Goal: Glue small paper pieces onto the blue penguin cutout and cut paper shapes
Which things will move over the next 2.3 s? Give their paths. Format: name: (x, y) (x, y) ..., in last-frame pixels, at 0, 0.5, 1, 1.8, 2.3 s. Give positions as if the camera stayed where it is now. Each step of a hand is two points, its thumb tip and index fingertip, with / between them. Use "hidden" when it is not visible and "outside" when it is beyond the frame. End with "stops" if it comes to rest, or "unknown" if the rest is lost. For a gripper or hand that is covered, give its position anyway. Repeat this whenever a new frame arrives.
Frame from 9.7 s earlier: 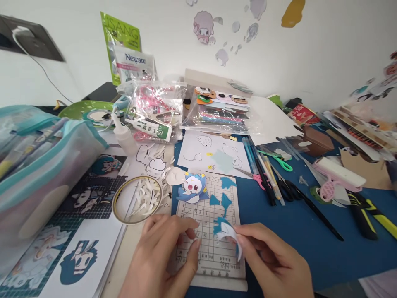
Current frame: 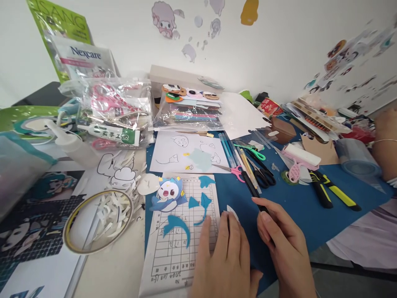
long black pen: (263, 209) (270, 214) (292, 217) (272, 209) (278, 212)
right hand: (260, 209)/(251, 202) (265, 216)/(260, 197) (296, 205)/(272, 196) (240, 203)/(236, 203) (240, 210)/(241, 208)

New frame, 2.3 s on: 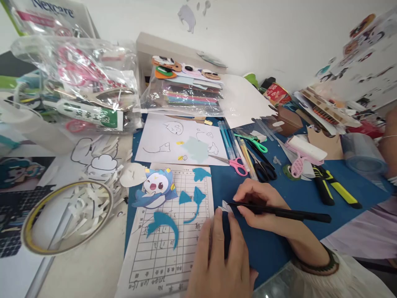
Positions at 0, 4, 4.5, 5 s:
long black pen: (280, 213) (277, 224) (277, 228) (287, 221)
right hand: (237, 207)/(239, 206) (241, 208)/(242, 212) (242, 211)/(247, 216) (238, 209)/(241, 216)

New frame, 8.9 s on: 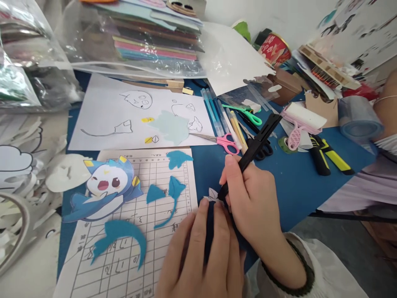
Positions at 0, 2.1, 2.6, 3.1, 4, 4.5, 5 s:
long black pen: (249, 156) (245, 153) (244, 152) (244, 152) (242, 152) (242, 151) (234, 149)
right hand: (227, 156)/(223, 188) (223, 157)/(224, 188) (223, 154)/(222, 184) (222, 154)/(222, 187) (222, 154)/(221, 184) (222, 155)/(221, 186) (212, 156)/(221, 184)

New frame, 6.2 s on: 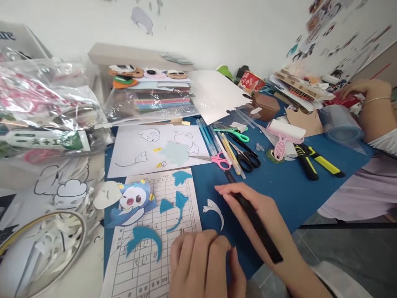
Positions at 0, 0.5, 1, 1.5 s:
long black pen: (253, 218) (240, 240) (253, 247) (291, 281)
curved white paper template: (215, 209) (209, 211) (214, 226) (225, 240)
right hand: (223, 192)/(216, 194) (216, 214)/(219, 217) (218, 216)/(231, 223) (242, 235)/(252, 239)

